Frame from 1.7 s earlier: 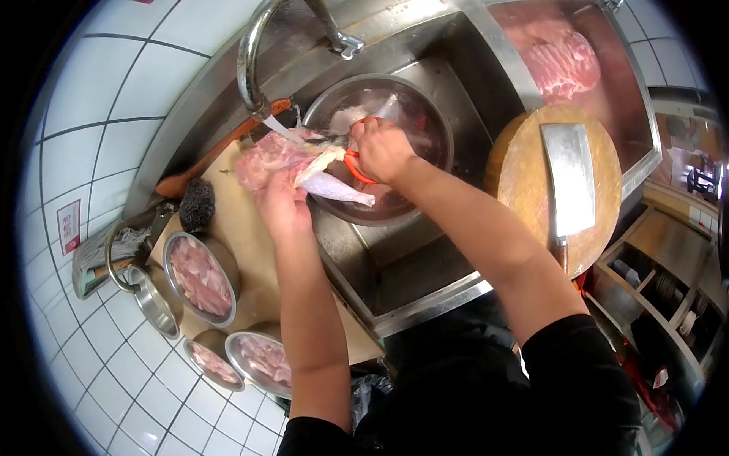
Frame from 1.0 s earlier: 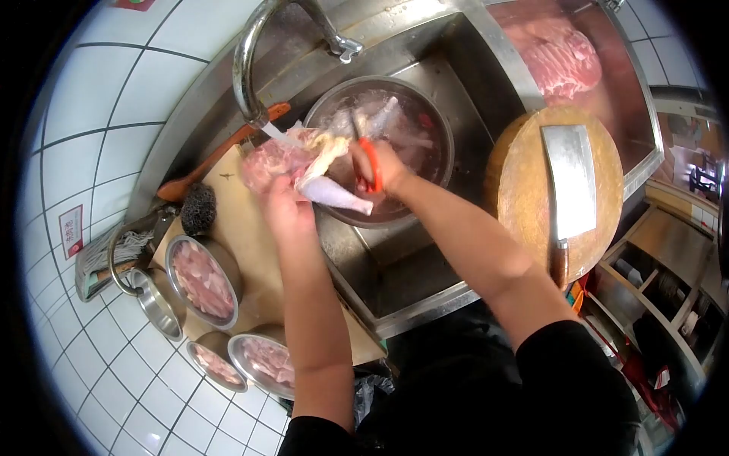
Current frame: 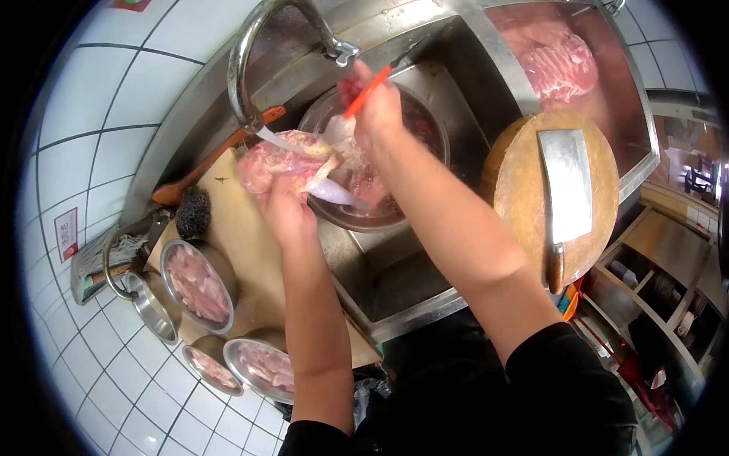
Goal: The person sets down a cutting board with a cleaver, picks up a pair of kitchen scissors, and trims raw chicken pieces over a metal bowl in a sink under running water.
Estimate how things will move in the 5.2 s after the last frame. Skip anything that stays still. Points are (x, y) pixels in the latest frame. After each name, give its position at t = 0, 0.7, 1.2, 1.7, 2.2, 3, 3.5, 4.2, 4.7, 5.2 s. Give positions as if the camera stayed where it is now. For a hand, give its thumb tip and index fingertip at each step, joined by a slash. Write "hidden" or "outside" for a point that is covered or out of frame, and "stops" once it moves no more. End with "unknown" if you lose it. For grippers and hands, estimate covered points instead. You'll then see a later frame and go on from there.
orange-handled kitchen scissors: (379, 78) (372, 60) (379, 50) (382, 51) (346, 127) (338, 122) (344, 122) (350, 131) (325, 134) (320, 133)
raw chicken leg quarter with yellow fat: (289, 165) (287, 162) (286, 159) (287, 154) (289, 149) (288, 146) (287, 147) (284, 147) stops
left hand: (291, 174)/(272, 157) (286, 170)/(275, 159) (284, 167)/(270, 153) (285, 160)/(268, 145) (289, 160)/(278, 146) (306, 156)/(301, 138) (300, 157)/(295, 141) (299, 154)/(288, 136) (306, 151)/(286, 131) (306, 155)/(291, 135)
right hand: (353, 67)/(354, 72) (337, 63)/(344, 61) (343, 50)/(344, 50) (344, 52)/(345, 54) (322, 139)/(333, 133) (313, 127)/(328, 127) (318, 132)/(327, 128) (324, 140)/(329, 132) (316, 144)/(322, 138) (311, 144)/(314, 141)

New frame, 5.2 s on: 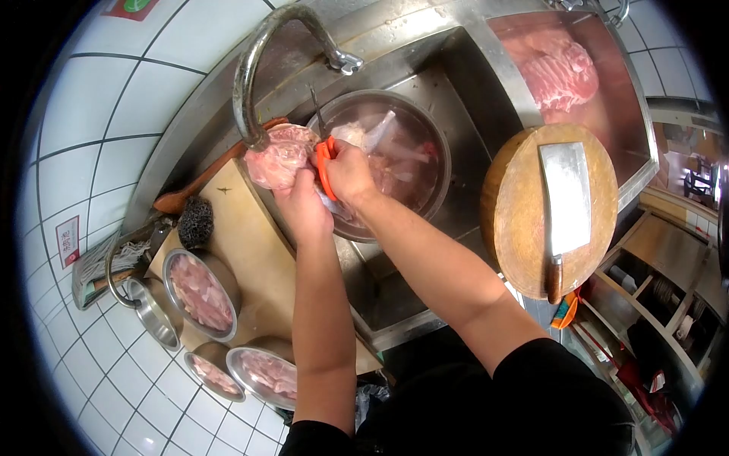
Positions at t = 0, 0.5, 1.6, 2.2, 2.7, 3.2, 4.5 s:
orange-handled kitchen scissors: (323, 146) (321, 146) (329, 138) (369, 156) (395, 147) (412, 164) (414, 177)
raw chicken leg quarter with yellow fat: (284, 158) (282, 157) (286, 149) (285, 163) (298, 151) (230, 216) (218, 219)
left hand: (309, 169)/(294, 148) (307, 166)/(294, 148) (310, 162)/(296, 141) (298, 165)/(282, 150) (309, 163)/(294, 143) (238, 223)/(217, 210) (385, 197)/(383, 188)
right hand: (314, 156)/(316, 153) (314, 151)/(317, 155) (314, 145)/(314, 144) (348, 162)/(349, 163) (388, 151)/(392, 160) (409, 162)/(415, 168) (402, 178)/(405, 183)

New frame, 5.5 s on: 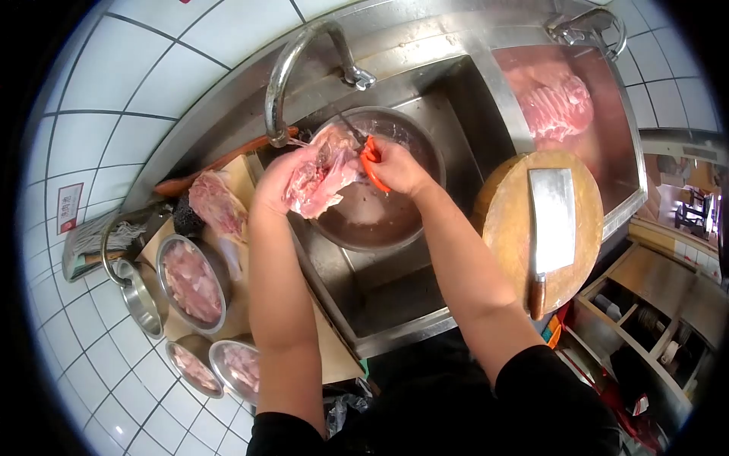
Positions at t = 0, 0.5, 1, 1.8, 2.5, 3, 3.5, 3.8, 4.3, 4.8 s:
orange-handled kitchen scissors: (367, 148) (364, 158) (383, 148) (401, 94) (390, 83) (390, 82) (387, 145) (363, 196) (350, 184) (358, 180)
raw chicken leg quarter with exposed red backbone: (321, 173) (320, 154) (316, 152) (323, 164) (313, 163) (311, 167) (300, 165) (299, 156) (304, 155) (312, 154)
left hand: (309, 150)/(322, 150) (292, 162)/(308, 145) (318, 161)/(321, 146) (335, 174)/(334, 156) (328, 174)/(332, 165) (320, 176)/(324, 166) (313, 176)/(314, 163) (314, 170)/(309, 153) (315, 169)/(309, 153) (316, 168)/(316, 158)
right hand: (353, 163)/(363, 160) (349, 178)/(357, 165) (360, 151)/(371, 156) (376, 95)/(379, 101) (359, 90)/(367, 89) (360, 85)/(363, 85) (370, 150)/(386, 158) (351, 210)/(379, 202) (341, 194)/(369, 190) (351, 190)/(377, 178)

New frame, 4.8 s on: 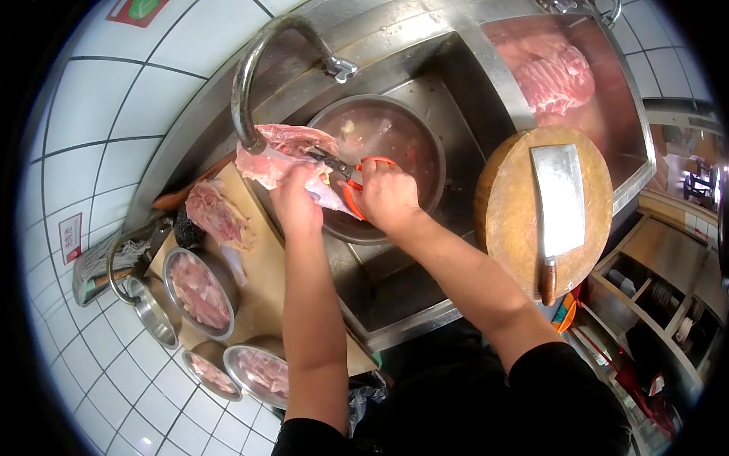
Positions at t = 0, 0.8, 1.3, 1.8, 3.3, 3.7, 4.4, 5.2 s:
orange-handled kitchen scissors: (351, 174) (374, 154) (341, 139) (332, 133) (328, 136) (326, 139) (345, 156) (316, 140)
left hand: (305, 167)/(304, 157) (309, 173)/(307, 159) (322, 168)/(317, 150) (311, 171)/(305, 155) (309, 172)/(295, 151) (305, 174)/(299, 156) (319, 170)/(307, 148) (311, 182)/(298, 160)
right hand: (344, 185)/(371, 170) (354, 147)/(365, 174) (321, 151)/(350, 147) (312, 149)/(338, 143) (303, 154)/(327, 142) (297, 158)/(325, 145) (321, 155)/(325, 154) (289, 158)/(291, 154)

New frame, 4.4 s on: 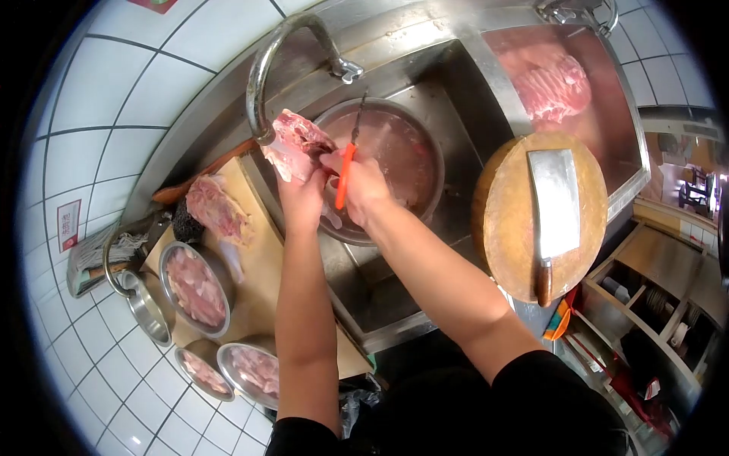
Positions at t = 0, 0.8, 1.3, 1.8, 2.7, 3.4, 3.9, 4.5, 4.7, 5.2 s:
orange-handled kitchen scissors: (349, 154) (321, 138) (320, 138) (355, 160) (348, 134) (371, 137) (356, 143) (357, 142) (364, 142) (353, 146)
raw chicken leg quarter with exposed red backbone: (298, 147) (283, 161) (285, 159) (298, 169) (315, 167) (313, 169) (307, 168) (309, 167) (310, 165) (307, 170)
left hand: (321, 168)/(311, 146) (313, 179)/(301, 157) (313, 177)/(304, 159) (303, 183)/(309, 174) (317, 180)/(320, 171) (308, 184)/(314, 163) (314, 181)/(322, 178) (316, 182)/(322, 174) (307, 178)/(311, 164) (316, 188)/(325, 182)
right hand: (325, 152)/(329, 152) (294, 153)/(296, 150) (302, 157)/(307, 148) (348, 177)/(372, 156) (362, 137)/(360, 120) (346, 144)/(373, 165) (366, 146)/(372, 128) (367, 152)/(378, 148) (346, 143)/(366, 156) (360, 152)/(370, 130)

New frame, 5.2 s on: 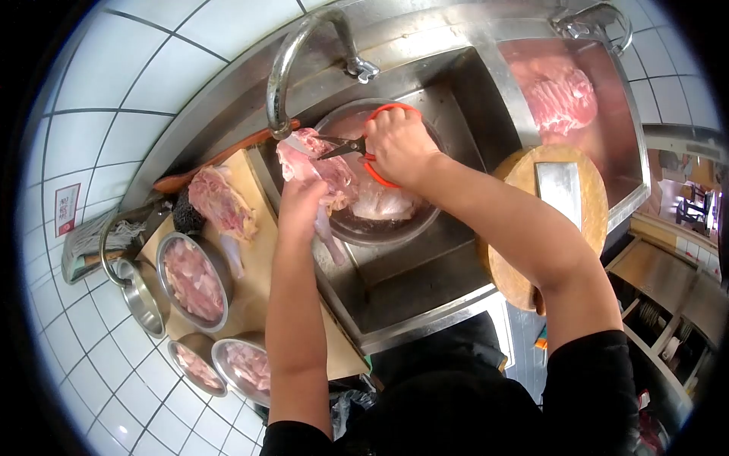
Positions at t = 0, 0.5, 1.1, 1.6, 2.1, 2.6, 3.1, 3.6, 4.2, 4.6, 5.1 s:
orange-handled kitchen scissors: (364, 146) (359, 134) (362, 131) (369, 162) (372, 156) (364, 198) (355, 173) (357, 181) (365, 147) (336, 163) (349, 160)
raw chicken leg quarter with exposed red backbone: (316, 168) (320, 171) (323, 172) (321, 174) (307, 172) (295, 168) (302, 154) (301, 155) (301, 153) (293, 156) (296, 162)
left hand: (324, 186)/(333, 180) (322, 187)/(327, 183) (321, 188)/(326, 186) (315, 192)/(320, 175) (323, 192)/(326, 175) (315, 188)/(312, 172) (322, 177)/(288, 146) (317, 172)/(317, 153) (321, 171)/(316, 151) (318, 172)/(312, 150) (319, 177)/(315, 159)
right hand: (371, 153)/(383, 131) (373, 130)/(375, 117) (377, 134)/(382, 123) (356, 160)/(371, 160) (365, 171)/(387, 174) (341, 203)/(382, 224) (329, 170)/(372, 204) (337, 188)/(359, 190) (346, 160)/(363, 160) (328, 173)/(331, 164) (335, 175)/(339, 168)

